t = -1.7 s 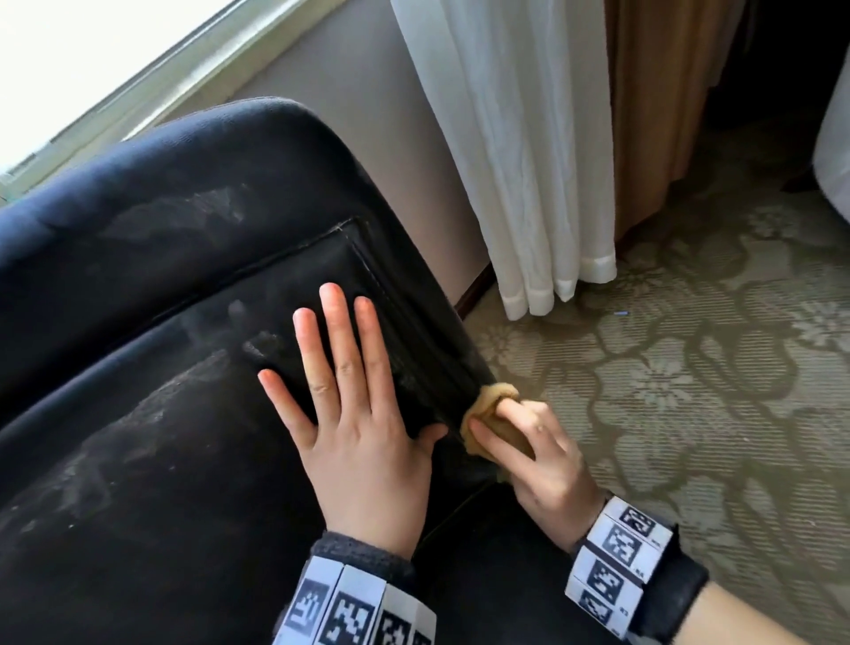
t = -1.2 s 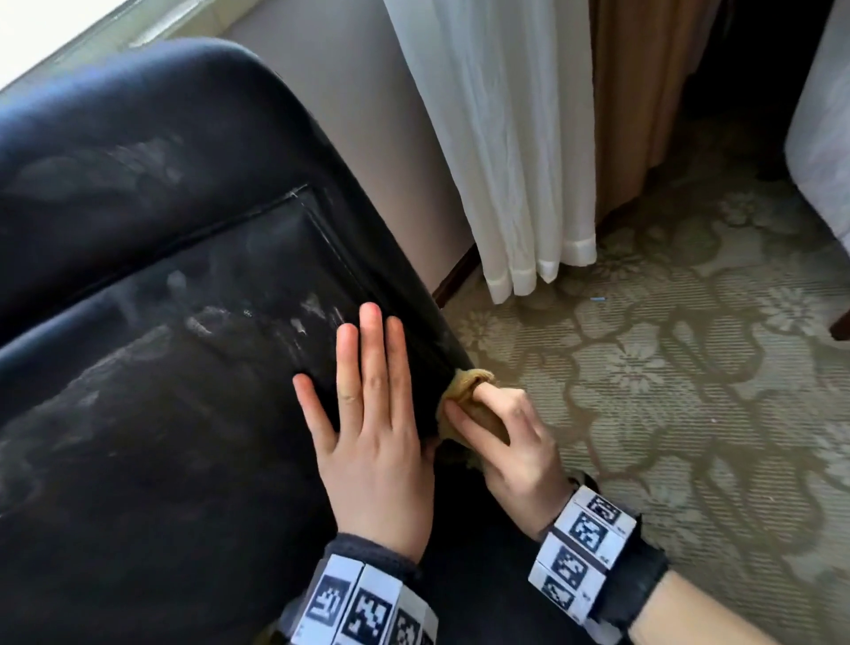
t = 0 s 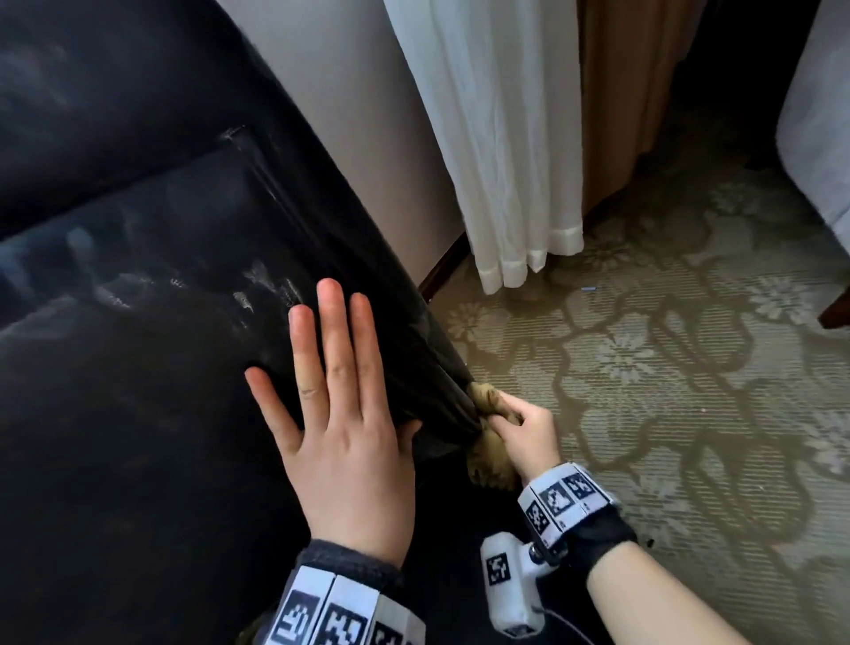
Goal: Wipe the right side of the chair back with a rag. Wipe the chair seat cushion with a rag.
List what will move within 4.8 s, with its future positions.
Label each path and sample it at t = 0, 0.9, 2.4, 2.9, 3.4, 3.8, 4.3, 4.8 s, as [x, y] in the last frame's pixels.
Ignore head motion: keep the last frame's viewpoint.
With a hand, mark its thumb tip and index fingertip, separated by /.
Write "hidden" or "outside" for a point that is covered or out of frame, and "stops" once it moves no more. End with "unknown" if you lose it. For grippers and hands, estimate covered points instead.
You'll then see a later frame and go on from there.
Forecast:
tan cleaning rag: [487, 436] [488, 357] [486, 520] [432, 478] [326, 596] outside [287, 624] [380, 529]
left hand: [413, 422]/[351, 290] [409, 422]/[349, 289] [396, 644]/[366, 555] [394, 640]/[331, 588] outside/[319, 616] outside outside/[315, 634] outside/[310, 634]
right hand: [492, 422]/[486, 393] [513, 362]/[476, 330] [489, 503]/[480, 498] [429, 492]/[429, 475] [327, 602]/[325, 582] outside [292, 622]/[293, 612] [392, 533]/[377, 513]

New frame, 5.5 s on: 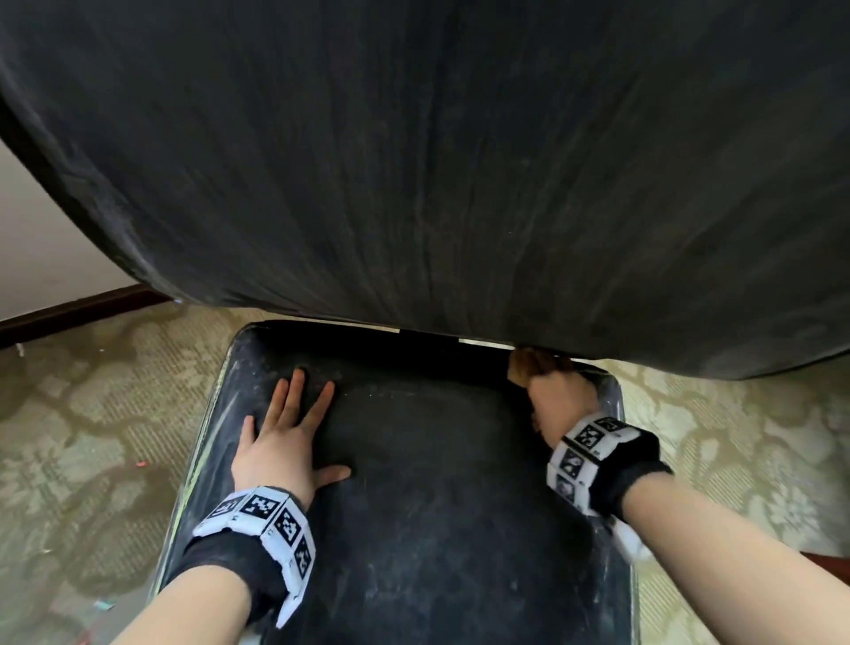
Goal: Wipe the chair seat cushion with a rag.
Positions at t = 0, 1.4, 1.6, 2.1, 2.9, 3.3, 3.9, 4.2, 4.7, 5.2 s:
tan cleaning rag: [527, 367] [209, 364] [199, 432] [181, 436] [226, 423] [165, 487] [128, 598] [167, 628] [148, 639] outside
left hand: [350, 461]/[329, 371] [281, 572]/[242, 499] [280, 561]/[240, 487] [159, 539]/[187, 504] [224, 440]/[213, 394] [153, 506]/[136, 451] [114, 610]/[134, 556] outside/[168, 618] outside/[148, 614] outside
right hand: [538, 387]/[522, 339] [226, 362]/[211, 355] [214, 416]/[211, 422] [205, 417]/[188, 423] [257, 413]/[218, 352] [220, 465]/[172, 429] [227, 477]/[186, 434] [230, 480]/[180, 439] stops

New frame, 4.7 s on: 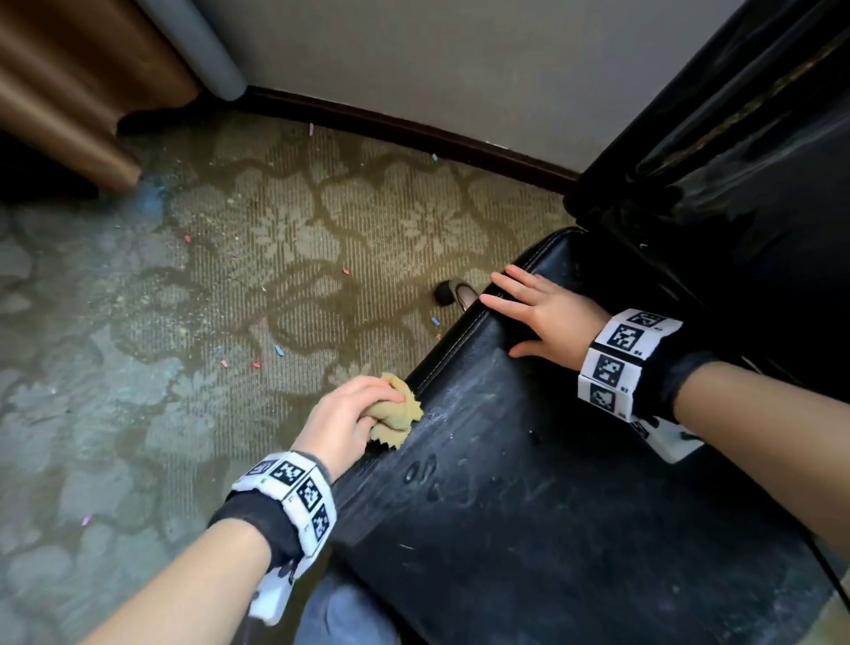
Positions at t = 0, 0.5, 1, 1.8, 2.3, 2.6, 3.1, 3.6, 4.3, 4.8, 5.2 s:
tan cleaning rag: [393, 412] [354, 470] [355, 477] [395, 431] [316, 466] [549, 305] [737, 433] outside outside outside outside
left hand: [370, 417]/[400, 396] [325, 486]/[359, 459] [320, 497]/[359, 472] [358, 451]/[401, 429] [283, 494]/[326, 472] [517, 322]/[542, 277] [714, 457]/[754, 412] [731, 571]/[813, 502] [727, 566]/[804, 496] stops
right hand: [506, 349]/[480, 290] [504, 350]/[478, 290] [503, 350]/[479, 290] [512, 349]/[487, 291] [552, 360]/[525, 309] [586, 301]/[569, 308] [734, 427]/[747, 389] outside outside outside outside

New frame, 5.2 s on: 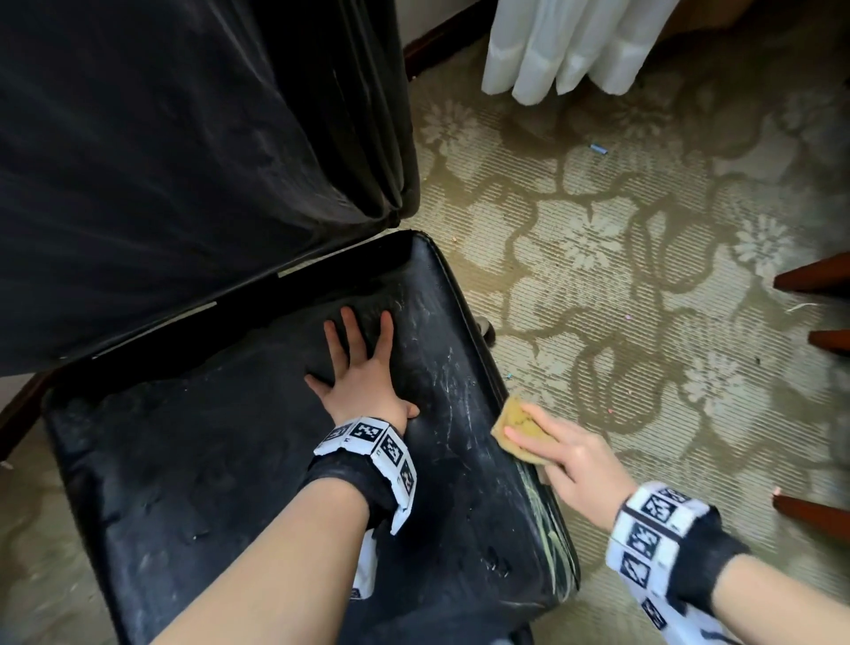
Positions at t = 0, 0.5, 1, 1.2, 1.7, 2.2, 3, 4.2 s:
tan cleaning rag: [519, 432] [510, 410] [570, 538] [535, 454] [613, 594] [586, 630] outside [421, 395]
left hand: [414, 410]/[386, 311] [473, 469]/[451, 357] [478, 485]/[456, 370] [478, 483]/[456, 368] [479, 487]/[459, 372] [480, 484]/[457, 370] [479, 488]/[459, 373] [436, 456]/[391, 368]
right hand: [544, 467]/[505, 430] [539, 442]/[496, 405] [597, 560]/[558, 545] [567, 479]/[528, 440] [642, 608]/[580, 573] outside/[580, 600] outside/[609, 601] [460, 460]/[429, 394]

